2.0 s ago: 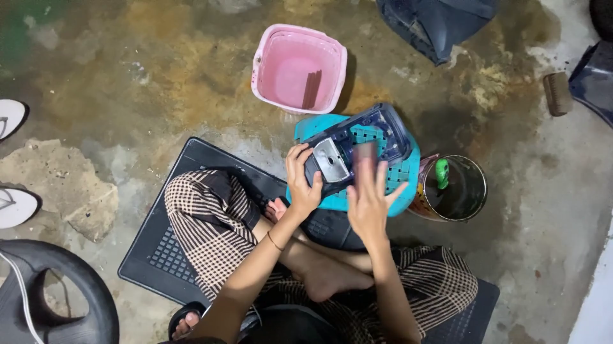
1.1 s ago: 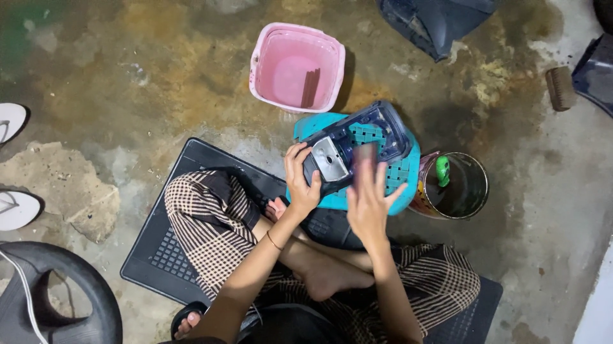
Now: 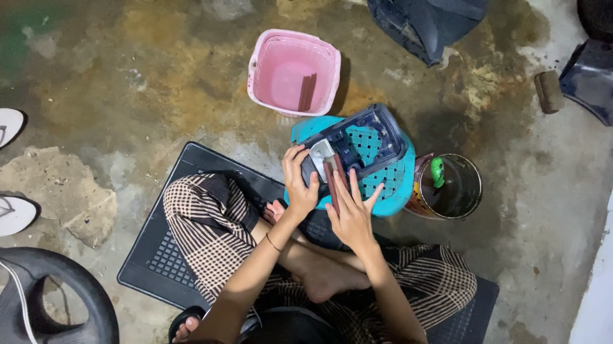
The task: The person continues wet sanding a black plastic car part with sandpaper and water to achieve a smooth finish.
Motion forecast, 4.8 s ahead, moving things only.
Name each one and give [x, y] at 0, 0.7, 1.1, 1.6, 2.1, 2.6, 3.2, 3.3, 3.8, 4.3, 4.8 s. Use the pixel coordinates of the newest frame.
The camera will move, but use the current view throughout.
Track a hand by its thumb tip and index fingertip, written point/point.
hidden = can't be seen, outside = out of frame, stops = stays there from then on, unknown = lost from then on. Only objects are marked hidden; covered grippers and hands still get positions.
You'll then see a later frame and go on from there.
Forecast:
folded reddish-brown sandpaper: [334, 174] [348, 169] [339, 175] [350, 168] [367, 163] [337, 171] [365, 162] [341, 171] [343, 170] [356, 164] [333, 175]
right hand: [330, 199]/[335, 173] [335, 195]/[342, 167] [327, 203]/[336, 180] [339, 194]/[346, 169] [350, 188]/[363, 163] [327, 200]/[333, 175] [350, 188]/[359, 163] [331, 199]/[337, 173] [337, 196]/[342, 170] [342, 190]/[350, 166] [326, 203]/[331, 181]

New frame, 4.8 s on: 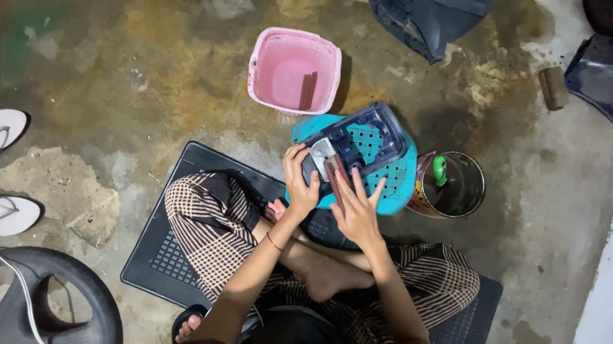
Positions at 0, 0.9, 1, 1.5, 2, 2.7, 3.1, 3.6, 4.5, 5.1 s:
folded reddish-brown sandpaper: [336, 173] [352, 164] [338, 169] [341, 167] [336, 172] [337, 171] [338, 170] [368, 160] [371, 159] [334, 172]
right hand: [329, 201]/[334, 179] [340, 191]/[346, 167] [329, 198]/[334, 176] [336, 193]/[340, 173] [328, 200]/[332, 177] [328, 200]/[333, 176] [329, 197]/[335, 173] [352, 183]/[365, 158] [354, 183]/[368, 159] [323, 201]/[331, 177]

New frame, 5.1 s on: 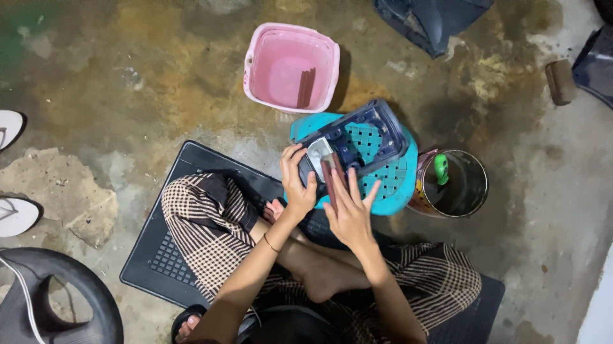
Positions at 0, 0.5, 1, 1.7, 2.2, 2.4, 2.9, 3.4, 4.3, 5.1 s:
folded reddish-brown sandpaper: [332, 172] [350, 166] [362, 158] [335, 168] [345, 167] [364, 160] [339, 167] [348, 163] [371, 155] [372, 154]
right hand: [322, 202]/[329, 177] [336, 193]/[347, 168] [346, 184]/[359, 160] [324, 196]/[332, 171] [331, 195]/[343, 166] [347, 184]/[360, 161] [330, 194]/[335, 170] [340, 189]/[345, 163] [355, 180]/[368, 157] [357, 178]/[368, 155]

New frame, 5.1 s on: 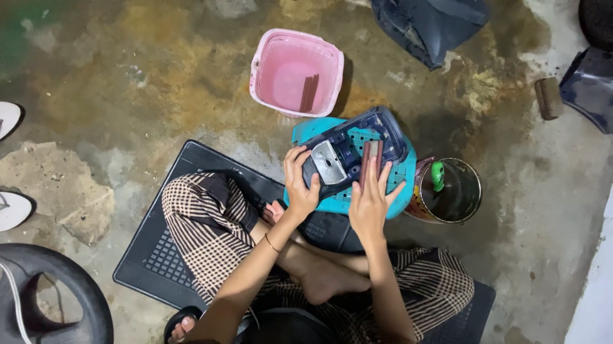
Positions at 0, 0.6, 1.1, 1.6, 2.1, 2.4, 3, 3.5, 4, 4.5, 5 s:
folded reddish-brown sandpaper: [372, 160] [340, 168] [352, 166] [371, 163] [359, 162] [371, 159] [346, 165] [370, 159] [342, 170] [342, 169] [367, 162]
right hand: [357, 183]/[369, 161] [330, 197]/[337, 172] [340, 191]/[348, 164] [358, 188]/[370, 165] [347, 188]/[356, 164] [358, 183]/[370, 161] [338, 190]/[343, 166] [357, 183]/[368, 161] [334, 195]/[341, 167] [334, 193]/[342, 168] [352, 187]/[364, 163]

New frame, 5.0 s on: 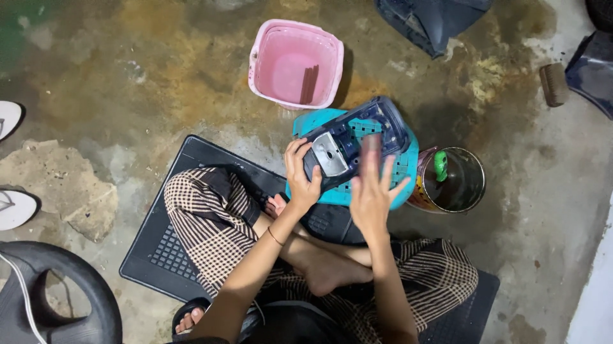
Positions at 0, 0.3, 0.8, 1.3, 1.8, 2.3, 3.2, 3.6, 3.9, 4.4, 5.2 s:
folded reddish-brown sandpaper: [371, 153] [343, 162] [373, 153] [360, 155] [334, 164] [363, 153] [365, 152] [367, 153] [371, 152] [362, 154] [364, 156]
right hand: [356, 178]/[368, 154] [335, 188]/[340, 163] [355, 178]/[369, 153] [347, 179]/[356, 155] [327, 193]/[331, 168] [349, 179]/[357, 154] [349, 178]/[361, 153] [348, 180]/[360, 155] [354, 175]/[368, 151] [345, 180]/[357, 156] [348, 179]/[360, 156]

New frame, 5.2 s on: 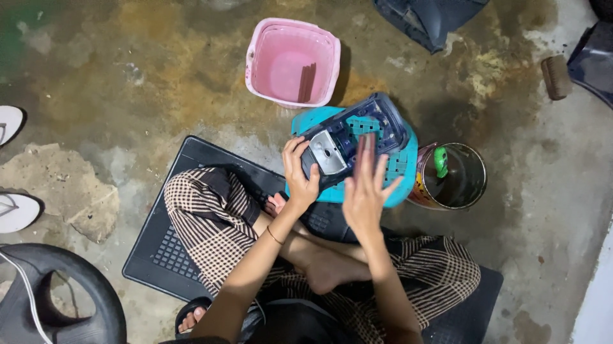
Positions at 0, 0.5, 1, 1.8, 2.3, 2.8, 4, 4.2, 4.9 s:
folded reddish-brown sandpaper: [365, 153] [343, 163] [332, 168] [337, 165] [355, 156] [371, 148] [371, 148] [335, 164] [366, 150]
right hand: [349, 177]/[361, 153] [332, 190]/[341, 162] [324, 196]/[329, 172] [327, 195]/[334, 170] [342, 180]/[350, 155] [354, 172]/[368, 148] [356, 172]/[369, 148] [323, 194]/[330, 169] [348, 176]/[362, 152]

